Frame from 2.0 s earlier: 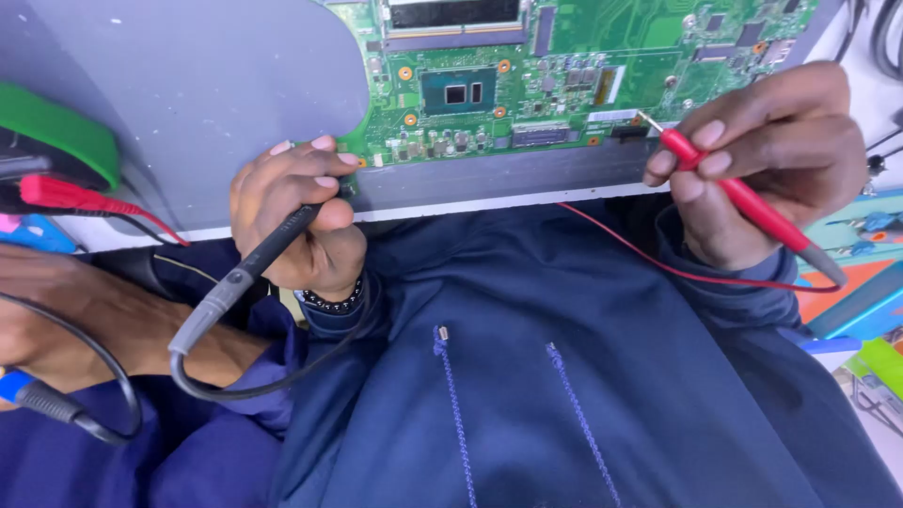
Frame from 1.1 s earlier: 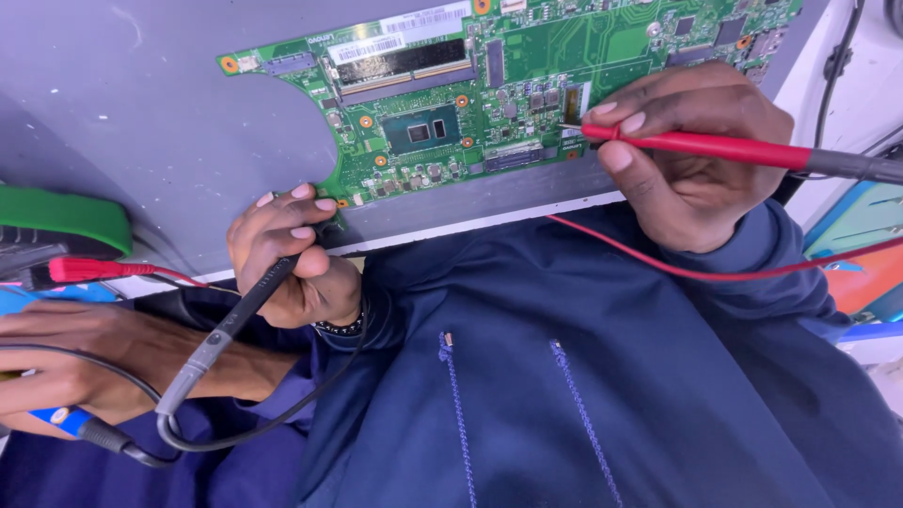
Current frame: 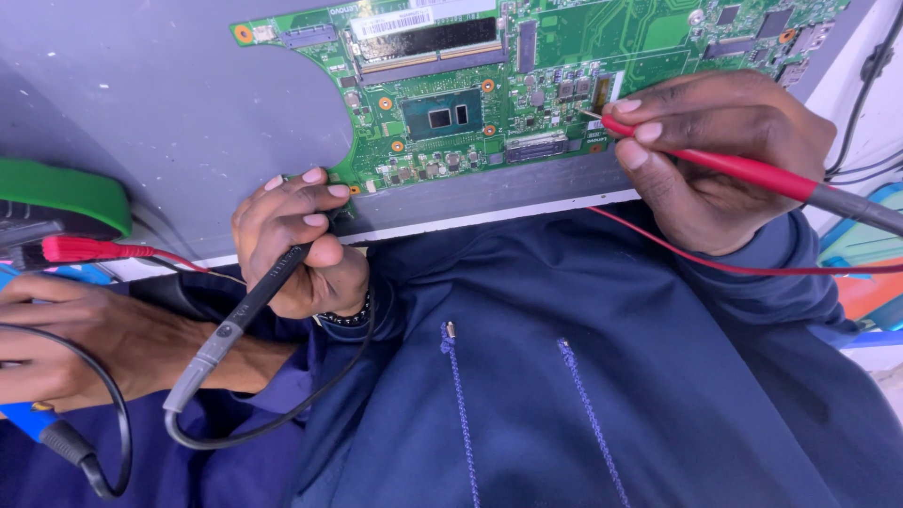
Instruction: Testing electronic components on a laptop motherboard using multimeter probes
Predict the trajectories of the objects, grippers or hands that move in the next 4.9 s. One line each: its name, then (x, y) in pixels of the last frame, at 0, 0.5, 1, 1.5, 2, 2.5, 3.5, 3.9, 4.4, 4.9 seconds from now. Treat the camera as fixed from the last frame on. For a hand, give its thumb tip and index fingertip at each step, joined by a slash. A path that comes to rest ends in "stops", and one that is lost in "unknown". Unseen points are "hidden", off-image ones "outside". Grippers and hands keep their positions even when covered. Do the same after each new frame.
red multimeter probe: (745, 169) (744, 172) (741, 180) (742, 179) (739, 187) (739, 184) (728, 191) stops
right hand: (617, 134)/(654, 132) (620, 134)/(657, 132) (617, 139)/(658, 137) (618, 137)/(659, 138) (614, 143)/(651, 143) (614, 141)/(655, 139) (607, 147)/(634, 146) stops

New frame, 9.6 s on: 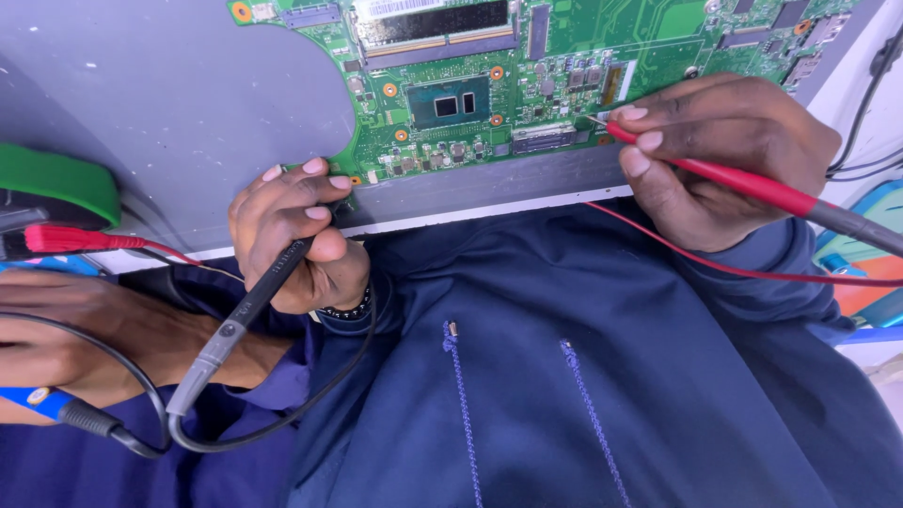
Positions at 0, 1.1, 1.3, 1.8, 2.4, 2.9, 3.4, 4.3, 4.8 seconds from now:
red multimeter probe: (746, 183) (743, 183) (743, 182) (743, 183) (741, 188) (741, 195) outside (897, 143) (901, 115)
right hand: (624, 143)/(657, 139) (625, 137)/(653, 139) (627, 138)/(654, 137) (625, 138)/(652, 137) (623, 140)/(651, 142) (623, 143)/(654, 143) outside (834, 89)/(864, 98) (845, 53)/(877, 73)

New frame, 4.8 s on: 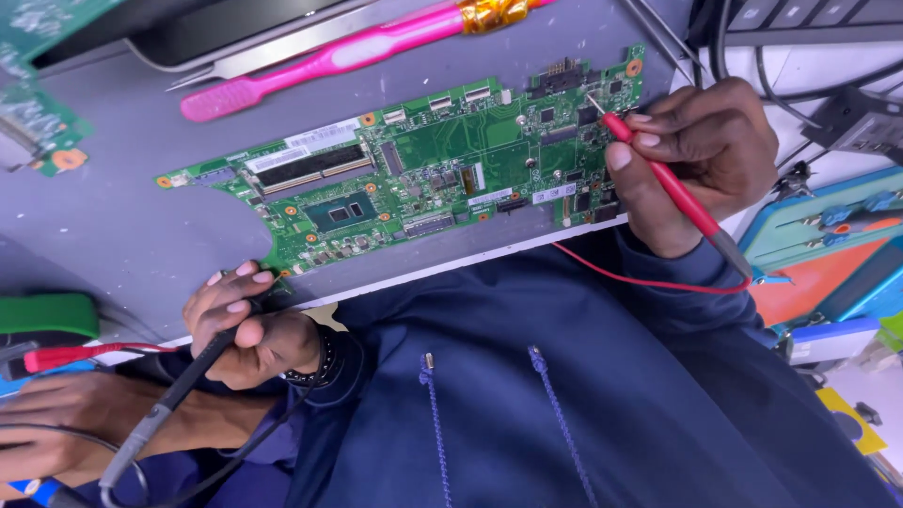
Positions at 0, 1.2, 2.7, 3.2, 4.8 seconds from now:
red multimeter probe: (670, 183) (658, 162) (656, 167) (656, 168) (672, 170)
black multimeter probe: (186, 381) (193, 350) stops
right hand: (614, 143)/(653, 150) (614, 132)/(650, 139) (610, 136)/(646, 142) (610, 136)/(647, 144) (631, 130)/(663, 143)

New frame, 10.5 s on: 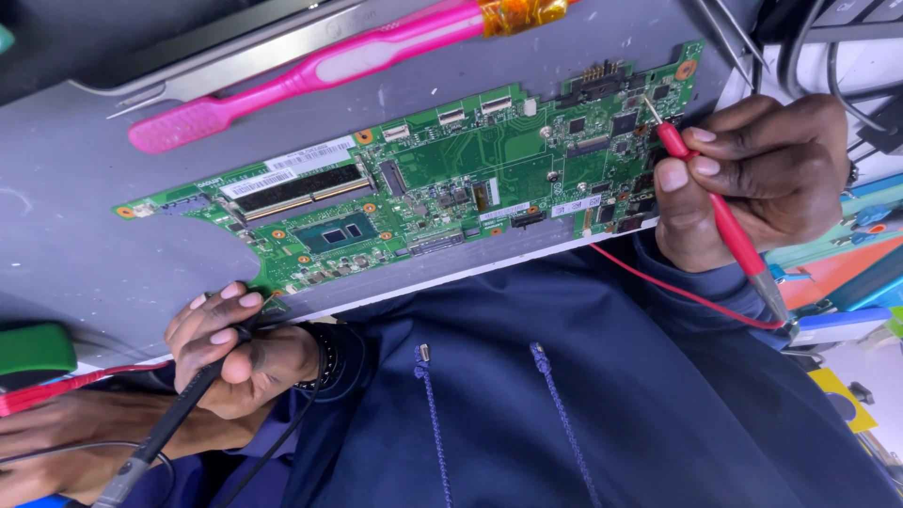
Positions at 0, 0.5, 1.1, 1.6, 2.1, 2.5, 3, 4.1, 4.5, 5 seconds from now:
red multimeter probe: (717, 203) (714, 205) (718, 209) (719, 207) (720, 209) (717, 209) (718, 210) (806, 192) (803, 153) (792, 144)
right hand: (672, 157)/(704, 168) (674, 163)/(704, 172) (675, 163)/(707, 173) (678, 163)/(706, 173) (679, 164)/(707, 171) (678, 164)/(710, 173) (672, 164)/(706, 172) (767, 169)/(809, 156) (751, 134)/(772, 125) (744, 120)/(764, 119)

